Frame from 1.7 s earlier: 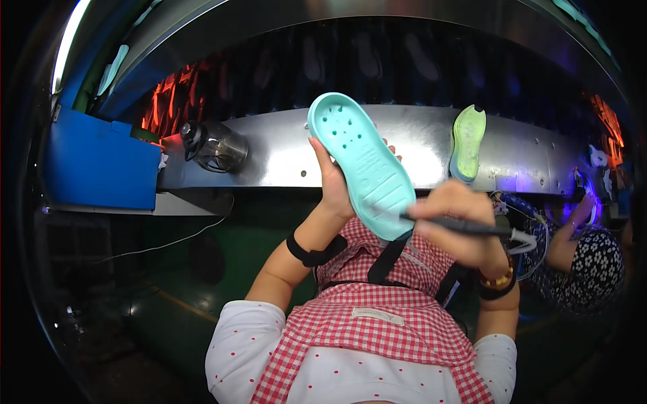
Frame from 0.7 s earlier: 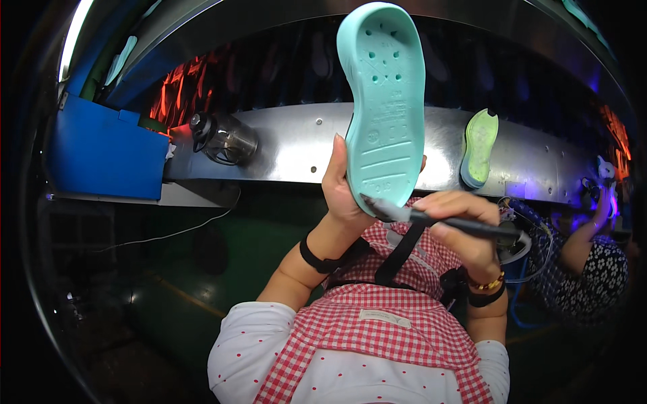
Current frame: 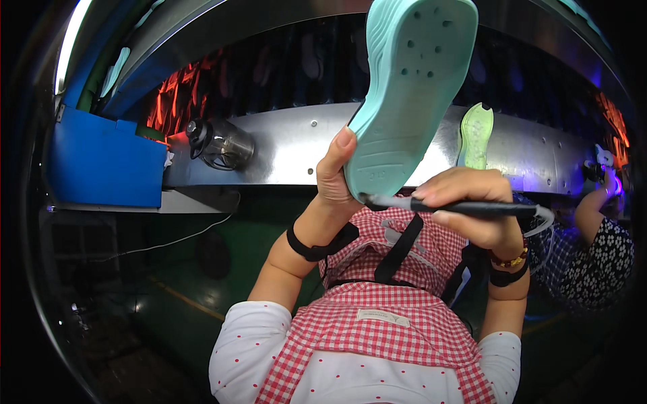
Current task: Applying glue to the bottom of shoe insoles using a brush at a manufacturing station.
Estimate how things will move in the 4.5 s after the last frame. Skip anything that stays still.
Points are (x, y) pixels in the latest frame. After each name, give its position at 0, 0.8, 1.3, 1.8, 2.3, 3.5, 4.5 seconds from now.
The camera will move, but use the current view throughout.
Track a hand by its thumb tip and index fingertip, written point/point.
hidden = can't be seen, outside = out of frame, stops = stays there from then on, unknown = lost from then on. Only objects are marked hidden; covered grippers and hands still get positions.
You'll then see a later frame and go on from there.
turquoise shoe sole: (409, 99) (424, 183) (409, 167) (413, 139) (406, 131) (222, 105) (106, 42)
black glue brush with hose: (450, 207) (454, 239) (470, 209) (436, 182) (444, 170) (497, 170) (490, 173)
left hand: (336, 123)/(388, 102) (400, 162)/(413, 169) (383, 155)/(397, 158) (377, 138)/(401, 140) (374, 133)/(398, 131) (227, 141)/(262, 106) (113, 94)/(132, 50)
right hand: (437, 214)/(431, 201) (449, 236)/(434, 233) (461, 214)/(451, 202) (429, 184)/(423, 171) (433, 170)/(432, 155) (513, 177)/(507, 162) (505, 176)/(498, 165)

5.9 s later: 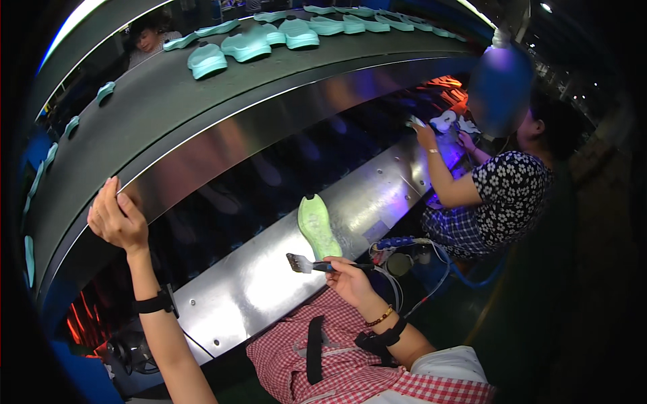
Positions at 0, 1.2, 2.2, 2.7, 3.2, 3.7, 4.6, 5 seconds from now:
turquoise shoe sole: (206, 61) (206, 61) (206, 61) (206, 61) (206, 61) (206, 61) (133, 165) (167, 269)
black glue brush with hose: (330, 266) (329, 263) (332, 265) (331, 266) (332, 266) (339, 257) (351, 256) (343, 255)
left hand: (120, 192)/(114, 176) (120, 185)/(117, 169) (118, 187)/(114, 171) (117, 186)/(113, 168) (117, 185)/(114, 168) (123, 176)/(117, 170) (102, 192)/(99, 181) (161, 307)/(178, 274)
right hand: (336, 264)/(326, 261) (336, 261)/(327, 258) (339, 264)/(330, 259) (338, 263)/(329, 260) (340, 263)/(330, 260) (351, 255)/(342, 251) (349, 257)/(343, 249) (342, 257)/(337, 248)

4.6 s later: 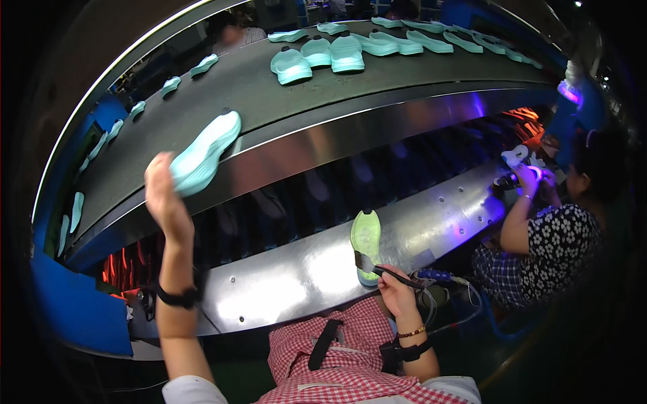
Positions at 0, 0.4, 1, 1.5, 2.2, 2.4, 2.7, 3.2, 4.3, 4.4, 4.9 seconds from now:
turquoise shoe sole: (204, 154) (213, 241) (291, 303) (298, 304) (298, 301) (284, 297) (262, 289) (231, 283) (292, 254) (305, 266) (304, 299)
black glue brush with hose: (389, 274) (382, 272) (334, 292) (309, 273) (300, 283) (307, 311) (315, 314) (317, 334) (319, 314) (315, 332) (330, 320)
left hand: (172, 169)/(170, 159) (200, 275)/(224, 252) (255, 293)/(283, 283) (256, 295)/(294, 282) (248, 288)/(288, 276) (239, 286)/(275, 270) (217, 287)/(256, 265) (186, 296)/(219, 258) (246, 283)/(276, 269) (253, 281)/(284, 275) (256, 294)/(285, 294)
right hand: (387, 275)/(384, 266) (380, 273)/(377, 263) (328, 297)/(319, 288) (305, 274)/(302, 268) (288, 299)/(283, 289) (294, 317)/(284, 304) (303, 321)/(289, 311) (313, 339)/(299, 329) (315, 335)/(302, 324) (315, 339)/(302, 328) (332, 333)/(315, 326)

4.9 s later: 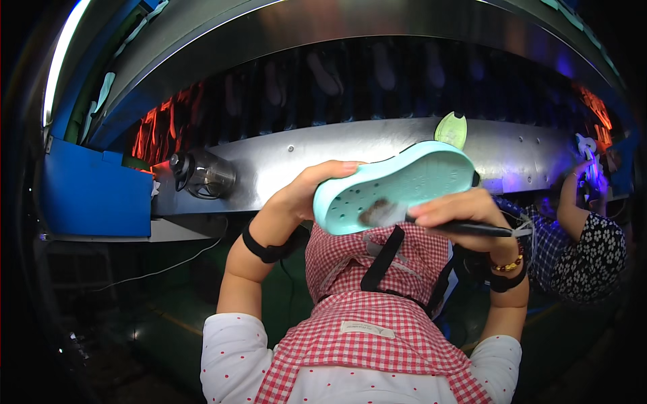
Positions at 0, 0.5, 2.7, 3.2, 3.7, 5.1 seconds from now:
turquoise shoe sole: (396, 188) (346, 171) (345, 122) (377, 126) (381, 182) (376, 156)
black glue brush with hose: (440, 223) (446, 251) (413, 198) (418, 229) (445, 241) (397, 171)
left hand: (354, 169)/(381, 176) (299, 140)/(348, 141) (291, 153)/(343, 127) (308, 135)/(359, 126) (353, 165)/(372, 173) (367, 160)/(379, 147)
right hand: (433, 239)/(422, 226) (439, 256)/(436, 235) (409, 209)/(402, 190) (404, 249)/(397, 235) (434, 236)/(414, 235) (388, 177)/(392, 151)

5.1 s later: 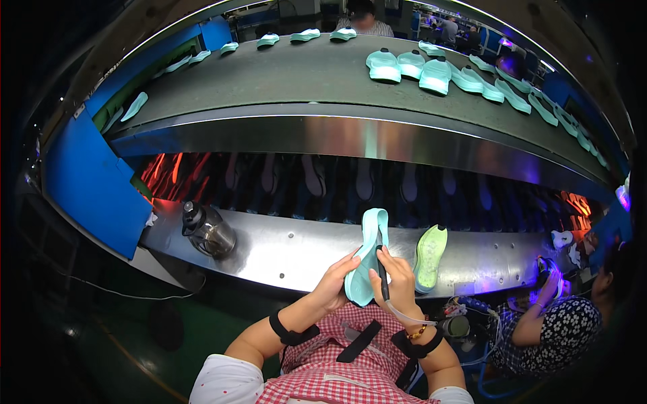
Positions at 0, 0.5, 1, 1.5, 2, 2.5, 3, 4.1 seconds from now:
turquoise shoe sole: (367, 257) (365, 257) (361, 241) (356, 241) (358, 244) (371, 230) (358, 227) (150, 102)
black glue brush with hose: (382, 271) (381, 278) (383, 294) (422, 281) (413, 286) (419, 278) (430, 254) (437, 269)
left hand: (360, 259)/(370, 249) (354, 257)/(366, 250) (338, 244)/(355, 240) (328, 244)/(357, 241) (332, 246)/(359, 243) (340, 232)/(370, 228) (327, 229)/(358, 224) (247, 74)/(248, 69)
right hand: (374, 275)/(381, 254) (374, 288)/(379, 266) (380, 303)/(374, 284) (442, 285)/(425, 269) (415, 297)/(412, 278) (427, 289)/(421, 270) (453, 264)/(442, 250) (453, 274)/(446, 264)

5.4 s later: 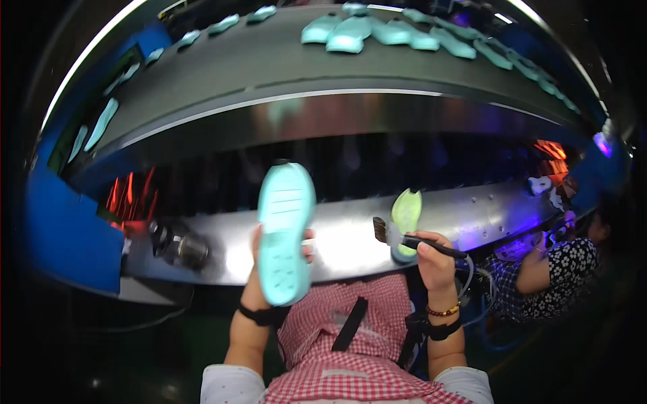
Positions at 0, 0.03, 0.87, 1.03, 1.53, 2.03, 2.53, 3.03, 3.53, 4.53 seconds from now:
turquoise shoe sole: (284, 232) (296, 237) (344, 263) (339, 256) (337, 262) (307, 244) (286, 233) (286, 223) (297, 214) (360, 246)
black glue brush with hose: (418, 242) (414, 247) (364, 240) (353, 259) (362, 264) (375, 272) (384, 300) (379, 290) (380, 262) (397, 287)
left hand: (261, 227)/(309, 218) (276, 234)/(318, 228) (305, 245)/(343, 234) (302, 240)/(338, 230) (289, 234)/(335, 224) (256, 234)/(315, 215) (230, 228)/(291, 199) (224, 217)/(293, 187) (233, 202)/(298, 175) (331, 242)/(353, 250)
right hand: (420, 248)/(416, 235) (416, 252)/(411, 239) (354, 245)/(352, 234) (346, 263)/(342, 250) (354, 275)/(347, 262) (365, 288)/(357, 274) (376, 300)/(367, 289) (376, 298)/(367, 285) (381, 272)/(371, 258) (389, 298)/(378, 292)

